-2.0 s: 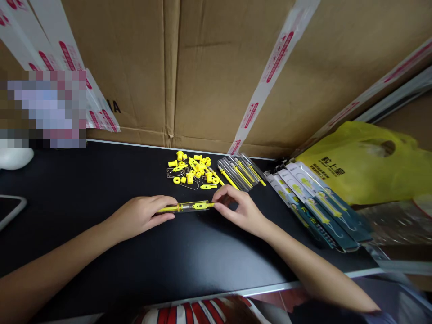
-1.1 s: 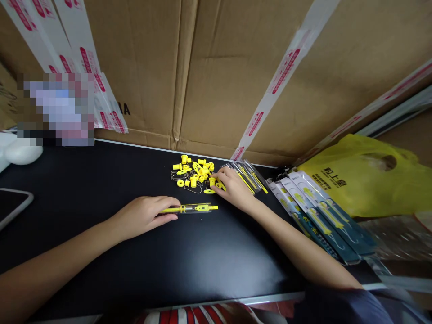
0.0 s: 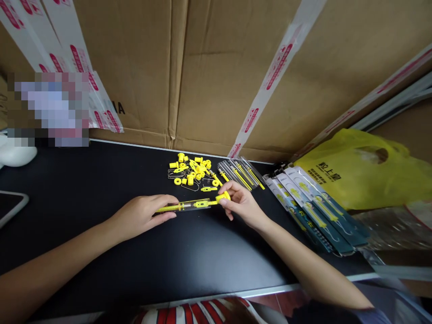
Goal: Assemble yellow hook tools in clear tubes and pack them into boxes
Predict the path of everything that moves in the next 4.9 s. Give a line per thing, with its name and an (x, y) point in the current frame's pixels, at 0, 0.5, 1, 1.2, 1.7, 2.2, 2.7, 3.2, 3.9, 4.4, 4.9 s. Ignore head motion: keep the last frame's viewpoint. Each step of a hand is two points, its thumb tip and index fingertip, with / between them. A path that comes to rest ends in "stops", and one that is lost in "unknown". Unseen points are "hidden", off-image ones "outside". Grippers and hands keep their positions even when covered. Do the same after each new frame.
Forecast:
yellow flanged tube plug: (223, 197) (222, 200) (219, 205) (218, 204) (217, 206) (218, 206) (215, 201) (214, 206) stops
right hand: (220, 200)/(222, 195) (217, 206)/(219, 199) (213, 210)/(216, 204) (216, 209)/(213, 201) (217, 208)/(211, 200) (217, 210)/(217, 206) (220, 207)/(223, 197) (220, 202)/(217, 198) (215, 205)/(217, 203) (216, 210)/(218, 199) (216, 211)/(219, 202)

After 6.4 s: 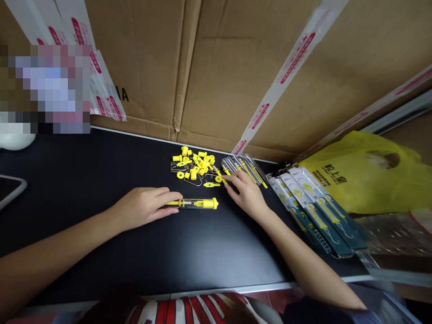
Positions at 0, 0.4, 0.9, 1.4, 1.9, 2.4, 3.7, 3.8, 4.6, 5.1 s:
right hand: (227, 185)/(222, 179) (221, 189)/(215, 181) (208, 175)/(204, 170) (204, 173)/(202, 171) (225, 204)/(224, 198) (221, 208)/(222, 202) (224, 208)/(220, 206) stops

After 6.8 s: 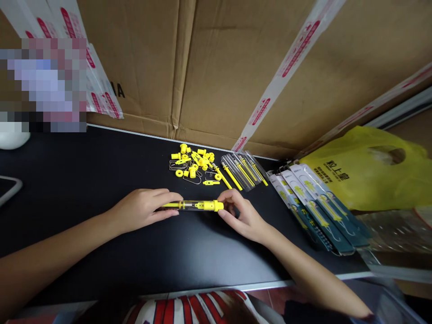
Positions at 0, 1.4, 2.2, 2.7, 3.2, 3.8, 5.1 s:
right hand: (219, 211)/(219, 204) (219, 211)/(219, 208) (219, 212)/(219, 204) (219, 210)/(219, 210) (219, 209)/(220, 213) (219, 212)/(219, 209) (219, 211)/(218, 213)

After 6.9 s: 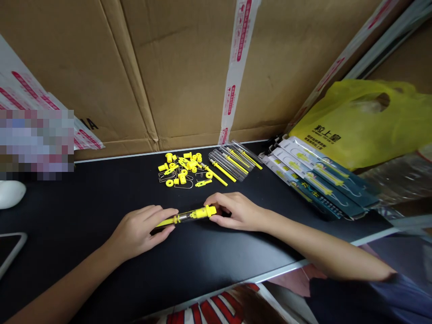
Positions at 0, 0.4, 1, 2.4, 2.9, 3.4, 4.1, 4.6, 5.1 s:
clear tube with yellow rod and spring: (175, 220) (178, 219) (179, 219) (182, 192) (182, 194) stops
yellow flanged tube plug: (203, 212) (205, 210) (204, 210) (194, 179) (194, 183) (194, 183) (194, 182) (195, 185) (195, 186)
small yellow screw cap: (213, 211) (214, 207) (214, 206) (199, 175) (199, 178) (198, 178) (198, 177) (200, 180) (200, 181)
left hand: (169, 224)/(176, 213) (169, 223)/(179, 214) (172, 227)/(180, 215) (195, 196)/(190, 172) (195, 197)/(191, 173) (195, 198)/(189, 176) (195, 198)/(188, 176) (198, 198)/(192, 176) (198, 199)/(194, 177)
right hand: (211, 219)/(206, 208) (213, 217)/(207, 205) (213, 216)/(207, 205) (199, 180)/(199, 175) (197, 183)/(198, 178) (198, 185)/(195, 177) (200, 182)/(192, 175) (197, 185)/(203, 174) (195, 191)/(207, 180)

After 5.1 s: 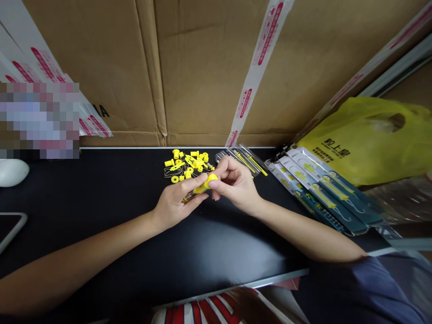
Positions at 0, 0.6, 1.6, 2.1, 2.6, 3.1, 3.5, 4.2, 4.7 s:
clear tube with yellow rod and spring: (192, 193) (192, 194) (192, 192) (193, 192) (186, 187) (188, 184) (170, 183) (175, 195) (178, 197)
yellow flanged tube plug: (206, 184) (206, 185) (206, 182) (207, 187) (206, 182) (205, 179) (183, 155) (186, 168) (192, 169)
small yellow screw cap: (213, 180) (213, 181) (212, 179) (214, 182) (215, 188) (214, 175) (187, 147) (189, 162) (196, 163)
left hand: (206, 197)/(207, 175) (205, 197)/(208, 177) (203, 195)/(205, 175) (204, 196)/(209, 178) (196, 187)/(211, 185) (201, 190)/(202, 179) (188, 159)/(183, 162) (191, 173)/(185, 175) (195, 178)/(189, 178)
right hand: (208, 189)/(219, 179) (207, 190)/(220, 180) (209, 187)/(210, 171) (205, 189)/(220, 182) (206, 168)/(201, 178) (203, 173)/(206, 174) (218, 167)/(218, 167) (214, 182)/(210, 182) (217, 179)/(214, 180)

